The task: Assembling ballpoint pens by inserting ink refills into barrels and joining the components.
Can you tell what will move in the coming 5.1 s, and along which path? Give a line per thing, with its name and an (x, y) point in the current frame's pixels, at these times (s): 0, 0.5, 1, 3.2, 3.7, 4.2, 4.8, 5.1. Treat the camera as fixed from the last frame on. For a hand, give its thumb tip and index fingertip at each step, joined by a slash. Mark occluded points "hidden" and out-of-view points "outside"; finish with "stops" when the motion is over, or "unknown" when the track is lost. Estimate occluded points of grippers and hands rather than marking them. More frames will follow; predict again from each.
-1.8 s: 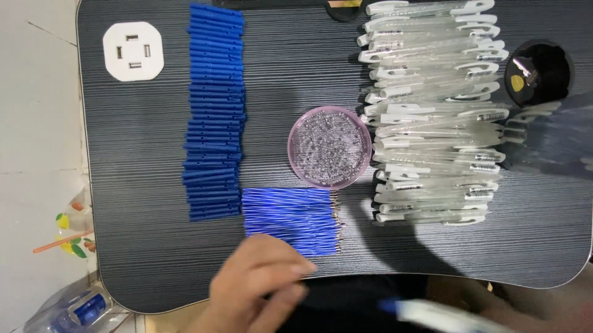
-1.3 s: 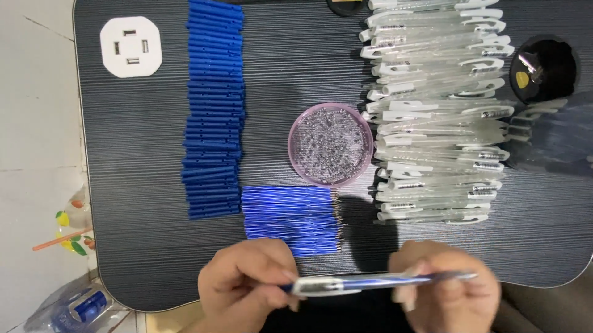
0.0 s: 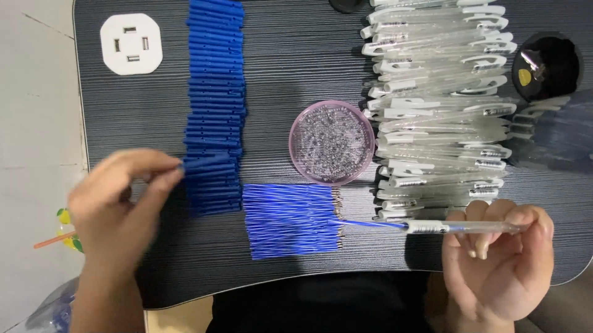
clear pen barrel with white clip: (463, 227) (456, 223) (431, 230) (452, 172) stops
blue ink refill: (389, 225) (385, 219) (311, 217) hidden hidden hidden hidden hidden
clear pen barrel with white clip: hidden hidden hidden hidden hidden hidden (333, 267) (400, 239)
left hand: (180, 168)/(175, 165) (179, 137)/(178, 124) (261, 224)/(264, 222) (265, 233)/(261, 232) (266, 232)/(262, 231) (297, 258)/(292, 251) (333, 279)/(325, 276) (236, 240)/(239, 237)
right hand: (537, 225)/(512, 224) (524, 221)/(501, 221) (483, 236)/(462, 234) unknown

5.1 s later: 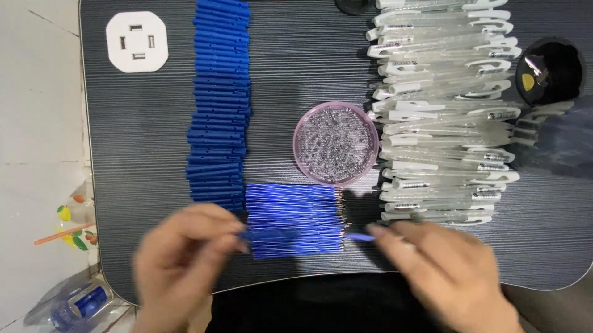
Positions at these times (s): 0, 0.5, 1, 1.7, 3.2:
clear pen barrel with white clip: (404, 243) (394, 252) (383, 261) hidden (458, 165)
blue pen plunger: (267, 236) (214, 151) (214, 147) hidden hidden
blue ink refill: (361, 238) (392, 225) (314, 242) (270, 234) hidden
left hand: (238, 241)/(241, 238) (188, 153)/(181, 153) (269, 232)/(267, 219) (231, 234)/(230, 234) (254, 233)/(250, 228)
right hand: (395, 259)/(375, 234) (428, 232)/(409, 219) (372, 264)/(349, 240) (425, 230)/(391, 197) (426, 181)/(424, 169)

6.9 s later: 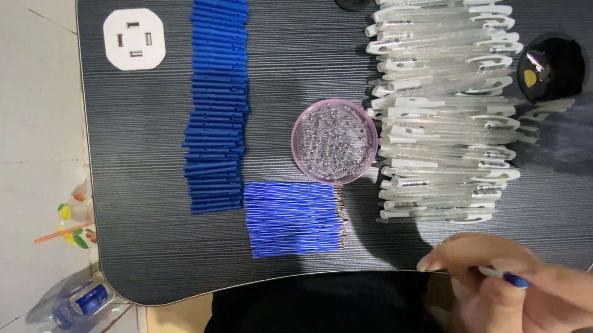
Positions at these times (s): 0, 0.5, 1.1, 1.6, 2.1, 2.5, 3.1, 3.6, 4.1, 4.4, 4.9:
clear pen barrel with white clip: (489, 272) (469, 273) (382, 293) (368, 288) (365, 274) (353, 272) hidden hidden (347, 267) (382, 252) (467, 225)
blue pen plunger: (515, 280) (482, 276) (409, 283) (357, 288) (339, 272) (290, 239) (226, 195) (209, 163) hidden hidden hidden
blue ink refill: hidden hidden hidden hidden hidden hidden (376, 240) (384, 237) (310, 260) (312, 246) (292, 239)
right hand: (511, 275)/(482, 252) (488, 282)/(476, 259) (373, 321)/(358, 298) (373, 302)/(364, 263) (359, 282)/(349, 251) (353, 274)/(342, 253) (398, 249)/(382, 227) (406, 248)/(391, 227) (341, 283)/(320, 257) (372, 262)/(340, 240) (428, 254)/(366, 207)

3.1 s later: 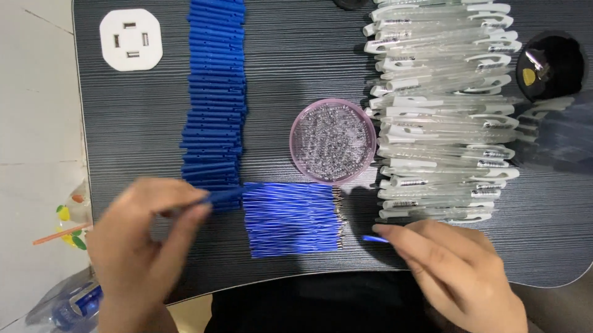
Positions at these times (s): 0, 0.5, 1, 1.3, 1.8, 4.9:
clear pen barrel with white clip: hidden hidden (346, 267) (382, 252) (467, 225) (435, 221)
blue pen plunger: (225, 195) (208, 163) hidden hidden hidden hidden
blue ink refill: (375, 240) (383, 237) (309, 260) (311, 246) (292, 239) hidden
left hand: (205, 203)/(203, 196) (186, 166)/(180, 159) (315, 279)/(304, 263) (292, 265)/(288, 260) (251, 241)/(243, 231) (318, 281)/(313, 267)
right hand: (398, 249)/(382, 227) (406, 248)/(391, 227) (340, 283)/(319, 257) (372, 262)/(340, 240) (427, 254)/(366, 206) (527, 324)/(545, 279)

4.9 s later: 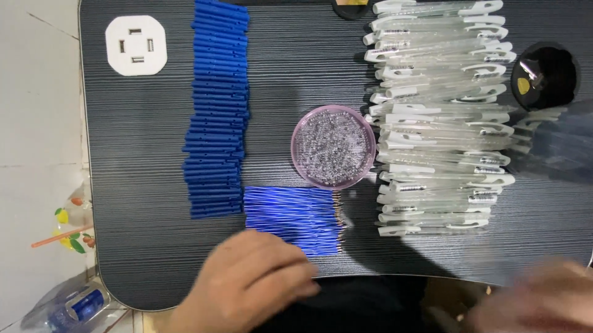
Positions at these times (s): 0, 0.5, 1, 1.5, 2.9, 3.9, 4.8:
clear pen barrel with white clip: hidden (412, 257) (394, 270) (383, 282) (442, 232) hidden hidden
blue pen plunger: hidden hidden hidden (260, 233) (192, 219) (224, 221) (213, 182)
blue ink refill: hidden (421, 252) (399, 260) (338, 266) (285, 221) (308, 233) (309, 225)
left hand: (316, 281)/(312, 268) (338, 325)/(352, 301) outside (232, 216)/(244, 224) (156, 210)/(173, 211) (191, 213)/(200, 217) (188, 184)/(187, 178)
right hand: (520, 324)/(537, 280) (474, 232)/(446, 239) (424, 224)/(399, 244) outside/(427, 327) (487, 239)/(489, 226) (357, 248)/(354, 226) (351, 240)/(350, 219)

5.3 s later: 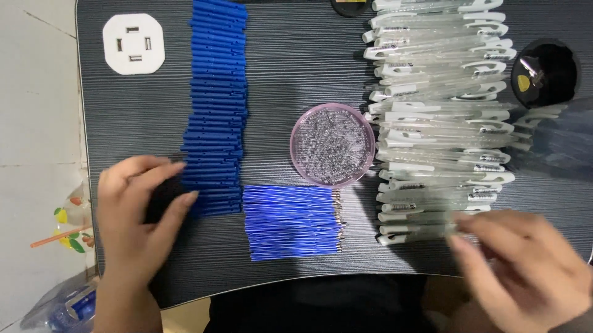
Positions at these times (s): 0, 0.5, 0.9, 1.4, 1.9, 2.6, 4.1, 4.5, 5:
left hand: (189, 188)/(179, 167) (248, 183)/(229, 125) (243, 175)/(230, 121) (230, 175)/(222, 124) (254, 98)/(242, 38) (265, 47)/outside (239, 50)/outside outside outside
right hand: (444, 239)/(460, 222) (455, 225)/(468, 209) (448, 221)/(462, 205) (445, 220)/(456, 210) (448, 223)/(459, 211) (450, 223)/(457, 212) (449, 223)/(450, 214) (437, 187)/(396, 127) (205, 20)/(200, 7)

